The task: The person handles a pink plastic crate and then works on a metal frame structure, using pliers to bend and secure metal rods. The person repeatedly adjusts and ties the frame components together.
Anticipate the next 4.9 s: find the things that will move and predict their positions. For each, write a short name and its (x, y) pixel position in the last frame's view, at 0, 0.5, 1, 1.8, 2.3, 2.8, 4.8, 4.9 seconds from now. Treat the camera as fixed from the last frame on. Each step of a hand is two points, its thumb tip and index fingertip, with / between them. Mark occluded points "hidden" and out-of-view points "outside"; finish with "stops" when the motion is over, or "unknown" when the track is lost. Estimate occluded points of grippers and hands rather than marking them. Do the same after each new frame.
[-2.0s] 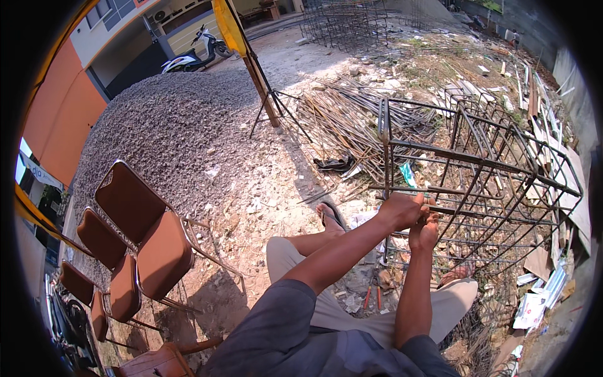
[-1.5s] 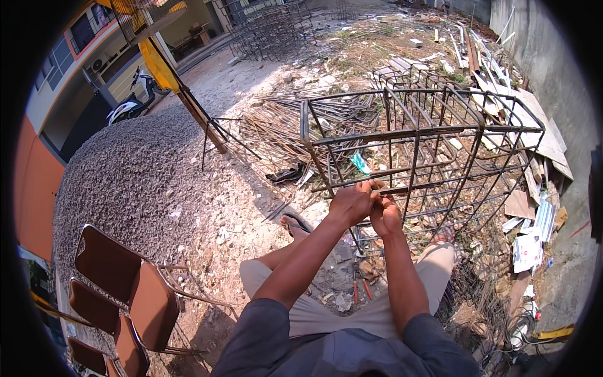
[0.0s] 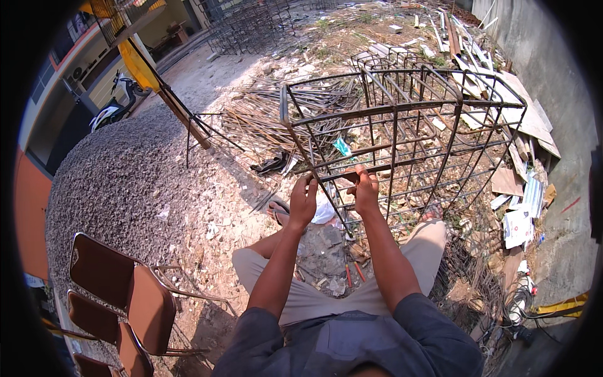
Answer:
left hand: (313, 181)/(313, 178) (314, 175)/(317, 180) (318, 177)/(321, 183) (321, 182)/(328, 181) (324, 178)/(329, 182) (326, 178)/(331, 182) (325, 176)/(333, 176) (325, 176)/(333, 176)
right hand: (358, 166)/(356, 169) (359, 163)/(360, 170) (362, 164)/(363, 173) (367, 166)/(367, 175) (373, 165)/(371, 170) (354, 176)/(343, 174) (348, 165)/(342, 170) (347, 165)/(341, 170)

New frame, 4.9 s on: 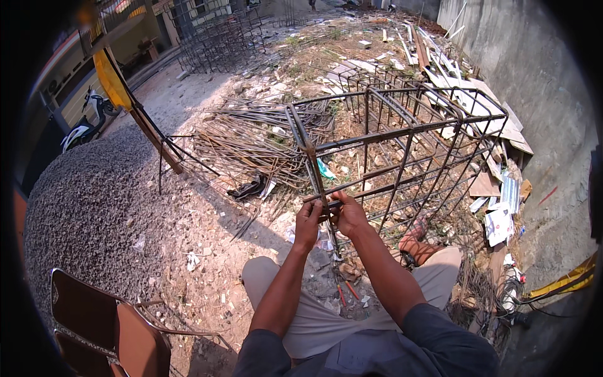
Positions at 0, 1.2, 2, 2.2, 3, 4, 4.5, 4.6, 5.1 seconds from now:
bent steel rebar rod: (337, 203) (334, 204) (333, 204) (334, 205) (332, 204) (341, 201) (324, 204) (324, 208) (338, 199)
left hand: (318, 201)/(325, 201) (317, 207)/(317, 209) (328, 210)/(316, 214) (328, 211)/(314, 216) (327, 211)/(318, 211) (314, 203)/(259, 153) (443, 199)/(429, 128) (447, 209)/(440, 145) (479, 222)/(470, 151)
right hand: (339, 189)/(333, 193) (334, 192)/(329, 196) (336, 191)/(332, 194) (338, 189)/(333, 194) (334, 194)/(329, 199) (323, 193)/(321, 198) stops

